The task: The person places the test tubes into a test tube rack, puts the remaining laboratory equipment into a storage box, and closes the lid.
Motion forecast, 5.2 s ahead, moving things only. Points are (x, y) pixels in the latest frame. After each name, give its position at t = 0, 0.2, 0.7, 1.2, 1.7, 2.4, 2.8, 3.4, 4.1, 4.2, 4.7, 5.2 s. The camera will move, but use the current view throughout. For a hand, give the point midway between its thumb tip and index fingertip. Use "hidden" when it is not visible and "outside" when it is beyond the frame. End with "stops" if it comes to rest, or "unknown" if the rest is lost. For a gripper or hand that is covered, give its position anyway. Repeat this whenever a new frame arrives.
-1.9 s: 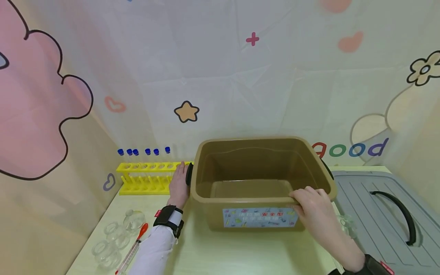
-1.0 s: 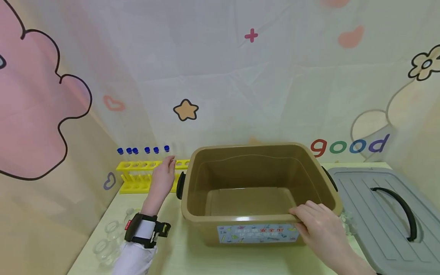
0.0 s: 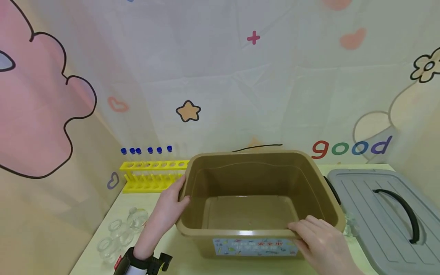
clear wide-mouth glass bottle: (120, 231) (120, 231) (120, 231) (120, 231) (120, 231) (120, 231) (120, 231) (122, 231) (121, 213) (122, 209) (152, 176) (200, 170)
left hand: (193, 180) (192, 180) (193, 177) (194, 178) (184, 181) (131, 210) (131, 215) (130, 217) (128, 201) (130, 196) (160, 166) (206, 159)
right hand: (288, 224) (287, 226) (316, 179) stops

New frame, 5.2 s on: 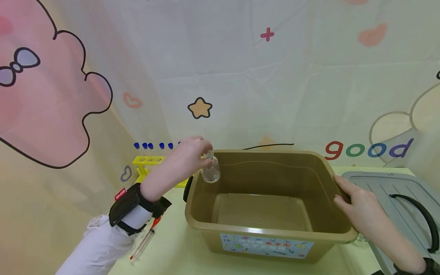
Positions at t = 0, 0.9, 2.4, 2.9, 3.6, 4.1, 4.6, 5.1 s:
clear wide-mouth glass bottle: (210, 167) (237, 183) (231, 194) stops
left hand: (216, 157) (244, 171) (240, 182) (240, 180) (248, 165) (220, 150) (190, 159) (169, 179)

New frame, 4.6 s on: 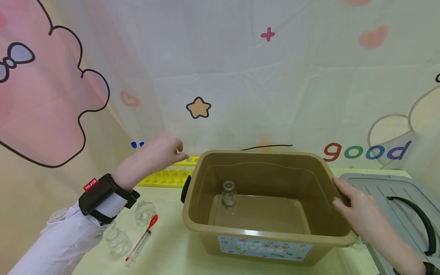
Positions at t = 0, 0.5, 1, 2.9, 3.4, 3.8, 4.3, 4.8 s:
clear wide-mouth glass bottle: (118, 241) (118, 241) (118, 241) hidden (121, 215) (133, 194) (159, 174) (183, 163)
left hand: (189, 159) (167, 179) (147, 203) unknown

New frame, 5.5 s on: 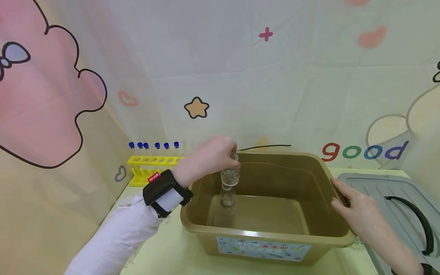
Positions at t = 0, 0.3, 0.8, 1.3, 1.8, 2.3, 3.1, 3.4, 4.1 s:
clear wide-mouth glass bottle: (230, 171) (244, 176) (252, 186) (250, 194) (247, 197) stops
left hand: (237, 161) (249, 165) (258, 175) (256, 182) (253, 184) (251, 185) (252, 185) (252, 185) (254, 169)

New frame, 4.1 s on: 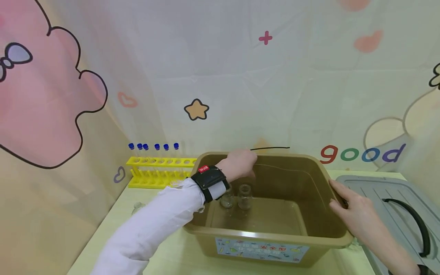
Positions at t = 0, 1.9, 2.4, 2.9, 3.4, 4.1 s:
round glass alcohol lamp: (139, 209) (139, 209) (143, 214) (143, 213) (144, 189) (181, 167)
left hand: (253, 171) (146, 207) (149, 203) (150, 202) (151, 181) (188, 160)

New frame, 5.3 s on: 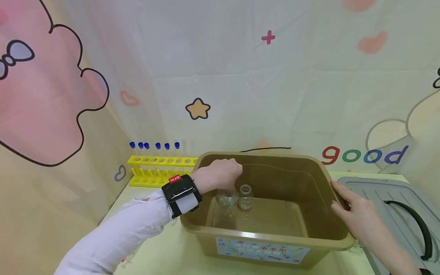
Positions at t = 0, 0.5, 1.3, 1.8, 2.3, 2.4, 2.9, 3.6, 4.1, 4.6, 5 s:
round glass alcohol lamp: (227, 196) (230, 205) (225, 213) (224, 216) stops
left hand: (235, 184) (237, 190) (232, 199) (231, 202) (232, 204) (231, 204) (231, 206) (230, 207) (239, 193) (232, 168) (209, 162)

